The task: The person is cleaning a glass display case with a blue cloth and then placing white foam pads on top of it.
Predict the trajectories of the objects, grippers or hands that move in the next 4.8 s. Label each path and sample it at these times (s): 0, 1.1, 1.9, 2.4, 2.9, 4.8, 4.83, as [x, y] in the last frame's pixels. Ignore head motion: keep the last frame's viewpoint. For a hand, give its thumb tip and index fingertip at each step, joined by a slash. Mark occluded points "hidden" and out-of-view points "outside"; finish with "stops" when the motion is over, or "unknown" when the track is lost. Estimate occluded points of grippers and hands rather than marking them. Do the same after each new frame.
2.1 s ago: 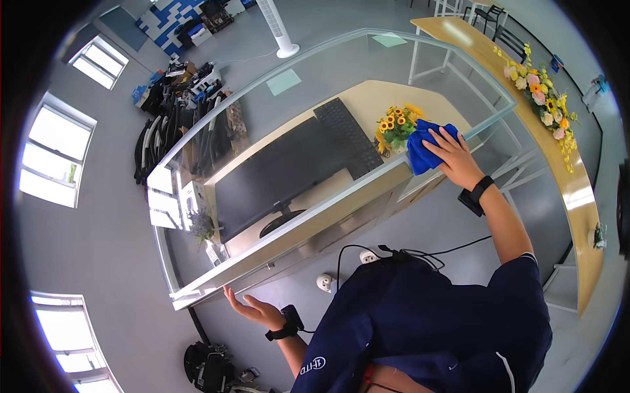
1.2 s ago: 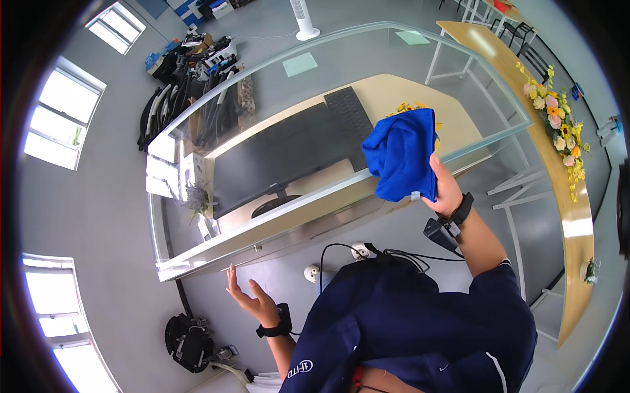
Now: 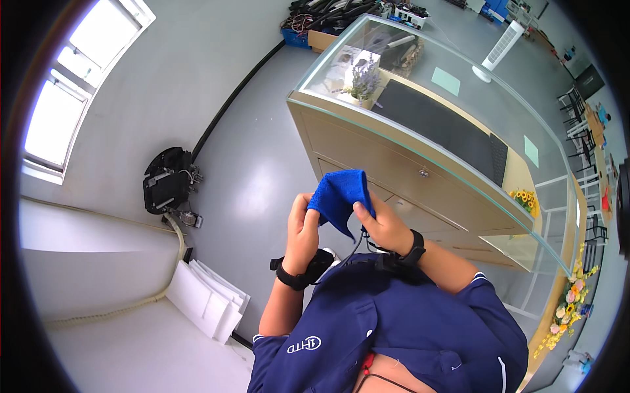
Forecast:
blue cloth: [341, 197] [225, 184] [209, 118] [213, 94] [263, 44] [304, 137] [304, 136]
left hand: [317, 204]/[322, 203] [198, 189]/[201, 188] [192, 113]/[190, 111] [219, 95]/[220, 92] [261, 54]/[268, 46] [348, 12]/[353, 17] [349, 13]/[355, 18]
right hand: [356, 206]/[350, 193] [240, 172]/[242, 182] [230, 110]/[232, 114] [218, 102]/[214, 102] [253, 57]/[252, 56] [301, 129]/[295, 154] [301, 128]/[296, 153]

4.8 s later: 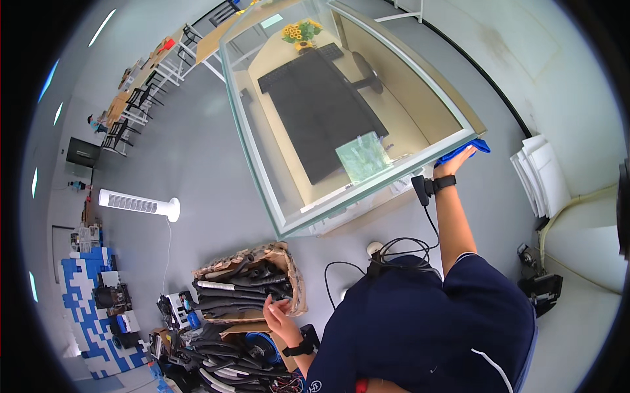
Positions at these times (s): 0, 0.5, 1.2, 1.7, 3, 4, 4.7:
blue cloth: [466, 148] [388, 188] [406, 186] [420, 183] [326, 209] [342, 228] [307, 206]
left hand: [271, 305]/[269, 296] [234, 321]/[233, 312] [231, 326]/[230, 317] [260, 301]/[258, 293] [239, 338]/[236, 330] [241, 339]/[239, 332] [239, 328]/[239, 322]
right hand: [470, 145]/[476, 141] [381, 188]/[398, 182] [404, 183]/[417, 177] [431, 177]/[418, 167] [340, 200]/[337, 190] [360, 221]/[338, 211] [301, 217]/[295, 197]

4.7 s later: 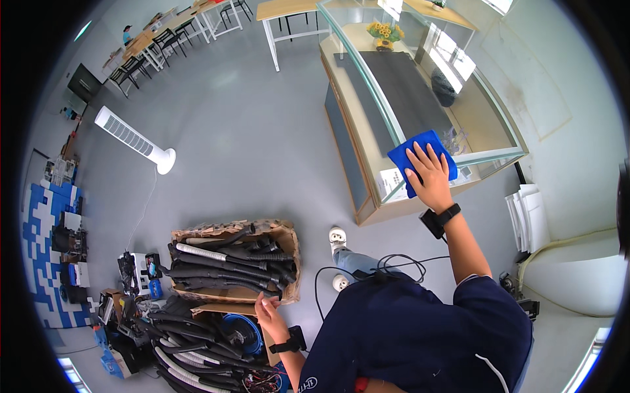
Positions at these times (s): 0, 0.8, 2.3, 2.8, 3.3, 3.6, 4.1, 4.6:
blue cloth: [421, 161] [424, 162] [377, 84] [396, 218] [369, 124] [354, 77] [394, 207] [381, 161]
left hand: [264, 300]/[262, 293] [295, 167]/[293, 163] [267, 88]/[270, 89] [308, 87]/[314, 85] [289, 86]/[294, 83] [254, 97]/[258, 96] [259, 99]/[261, 100] [220, 127]/[221, 127]
right hand: [410, 170]/[410, 151] [405, 179]/[400, 157] [357, 87]/[358, 71] [385, 210]/[390, 206] [359, 116]/[361, 113] [346, 72]/[348, 70] [384, 200]/[385, 207] [370, 164]/[374, 170]

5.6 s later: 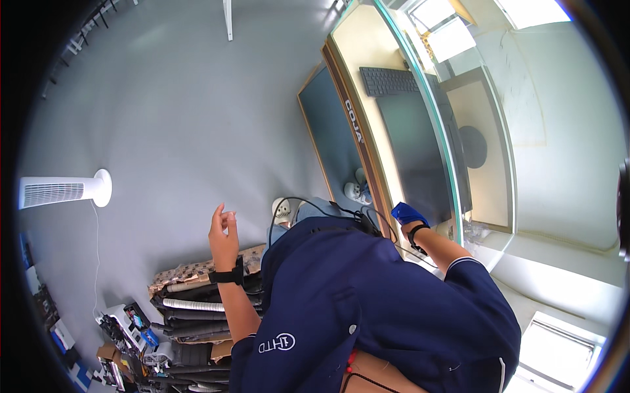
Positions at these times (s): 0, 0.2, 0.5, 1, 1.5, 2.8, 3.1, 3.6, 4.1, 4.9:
blue cloth: [408, 214] [406, 208] [394, 178] [358, 77] [351, 36] [384, 22] [373, 12] [366, 21] [371, 17] outside
left hand: [229, 215]/[222, 205] [214, 219]/[207, 209] [203, 220]/[198, 214] [194, 161]/[189, 159] [184, 140]/[180, 140] [149, 160]/[150, 161] [149, 138]/[149, 140] [168, 55]/[167, 56] outside outside
right hand: [402, 226]/[403, 230] [400, 227]/[401, 218] [393, 194]/[394, 189] [367, 94]/[363, 92] [352, 51]/[349, 51] [384, 37]/[375, 28] [368, 19]/[365, 14] [358, 25]/[359, 22] [362, 20]/[368, 12] outside

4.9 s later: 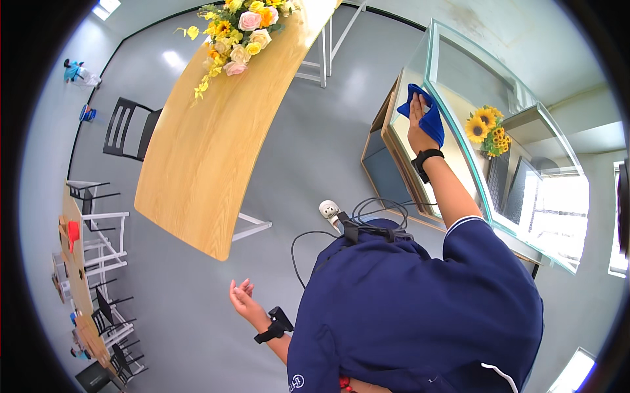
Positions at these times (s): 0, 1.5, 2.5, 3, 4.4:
blue cloth: [422, 113] [403, 124] [411, 244] [398, 171] [468, 113]
left hand: [236, 289]/[234, 281] [223, 288]/[223, 284] [220, 228]/[222, 221] [213, 237]/[216, 229] [349, 49]/[354, 49]
right hand: [418, 119]/[414, 100] [392, 124]/[399, 128] [419, 237]/[415, 240] [424, 169]/[411, 159] [498, 129]/[483, 111]

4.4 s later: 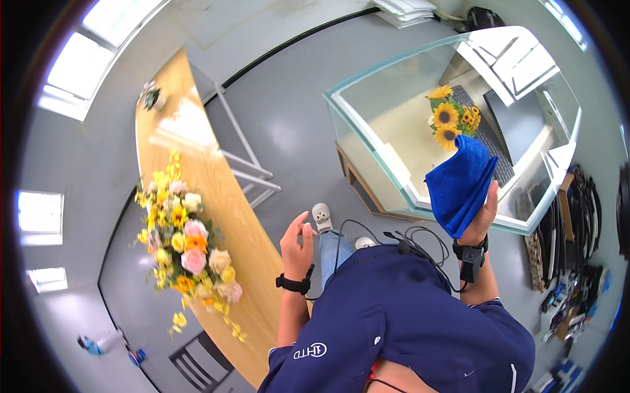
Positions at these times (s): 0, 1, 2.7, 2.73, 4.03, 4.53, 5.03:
blue cloth: [461, 185] [428, 141] [397, 229] [397, 229] [373, 183] [352, 166] [339, 141]
left hand: [306, 226]/[306, 215] [403, 185]/[433, 171] [362, 122]/[393, 110] [361, 122]/[392, 111] [347, 92]/[379, 82] [346, 24]/[364, 20] [337, 12]/[352, 8]
right hand: [498, 182]/[467, 161] [462, 197]/[428, 142] [396, 222]/[408, 226] [396, 224]/[408, 225] [372, 182]/[386, 189] [354, 169]/[364, 173] [340, 147]/[359, 152]

